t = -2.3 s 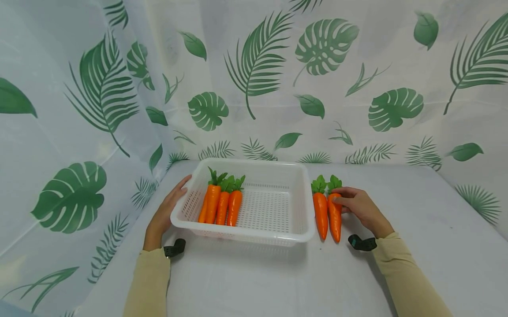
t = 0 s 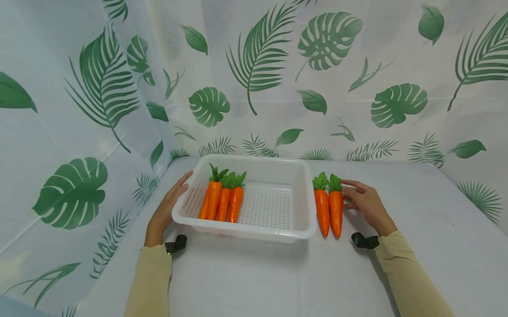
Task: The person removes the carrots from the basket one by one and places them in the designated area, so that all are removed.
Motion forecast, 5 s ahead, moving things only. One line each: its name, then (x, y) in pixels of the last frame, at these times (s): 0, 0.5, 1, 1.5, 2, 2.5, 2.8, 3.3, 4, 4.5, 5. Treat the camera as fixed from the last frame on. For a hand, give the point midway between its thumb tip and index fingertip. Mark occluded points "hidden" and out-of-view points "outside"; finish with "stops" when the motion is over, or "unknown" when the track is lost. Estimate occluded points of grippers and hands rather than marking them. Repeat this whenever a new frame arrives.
right hand: (350, 184) (358, 179) (360, 176) (359, 173) (357, 170) (356, 167) (353, 165) (351, 163) (342, 155) (336, 151) (327, 148)

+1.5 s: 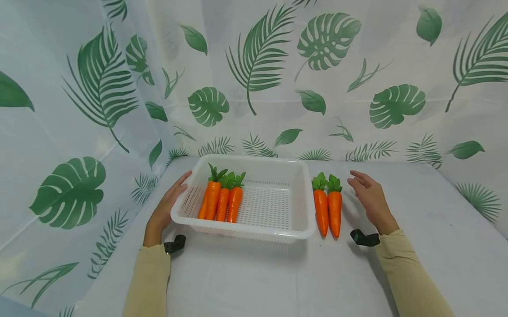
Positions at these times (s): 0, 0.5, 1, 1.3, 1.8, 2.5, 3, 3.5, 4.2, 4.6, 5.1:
right hand: (358, 173) (356, 170) (355, 167) (352, 166) (349, 163) (341, 155) (335, 151) (326, 148) (310, 147) (303, 148) (296, 149)

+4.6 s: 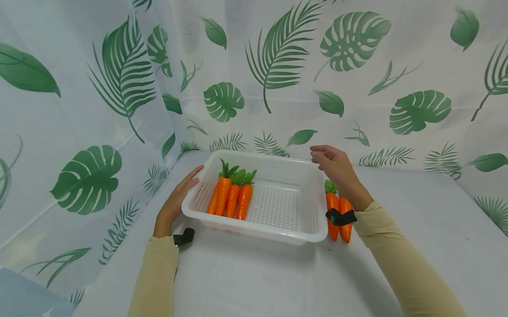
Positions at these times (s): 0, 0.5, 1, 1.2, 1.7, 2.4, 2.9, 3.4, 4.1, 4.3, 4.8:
right hand: (319, 150) (312, 150) (301, 151) (297, 152) (290, 158) (281, 165) (277, 166) (270, 168) (264, 173) (263, 175) (263, 178)

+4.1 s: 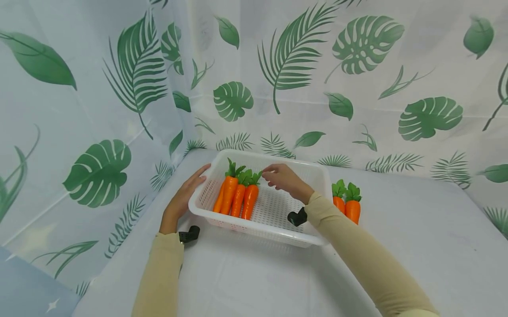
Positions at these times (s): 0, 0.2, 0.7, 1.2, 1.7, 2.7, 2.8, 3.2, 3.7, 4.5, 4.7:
right hand: (271, 174) (270, 176) (269, 179) (269, 181) (267, 185) (259, 185) stops

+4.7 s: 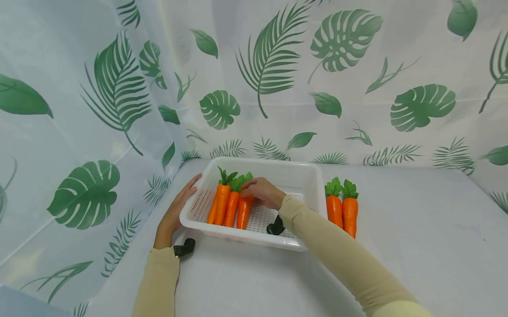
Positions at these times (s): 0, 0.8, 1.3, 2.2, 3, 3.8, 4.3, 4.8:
orange toy carrot with green leaves: (245, 207) (244, 199) (245, 196) (249, 189) (254, 185) (275, 184) (291, 188) (306, 191)
right hand: (249, 192) (248, 183) (249, 179) (253, 173) (258, 168) (278, 165) (294, 169) (308, 169)

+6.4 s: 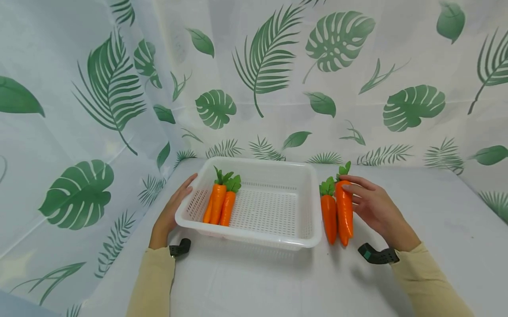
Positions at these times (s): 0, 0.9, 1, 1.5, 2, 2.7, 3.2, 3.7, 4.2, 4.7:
orange toy carrot with green leaves: (344, 205) (358, 208) (358, 208) (360, 213) (359, 217) (359, 218) (360, 219) (360, 218) (360, 218) hidden
right hand: (348, 180) (361, 185) (361, 186) (365, 191) (364, 196) (363, 198) (367, 193) (374, 178) (355, 162) (324, 149)

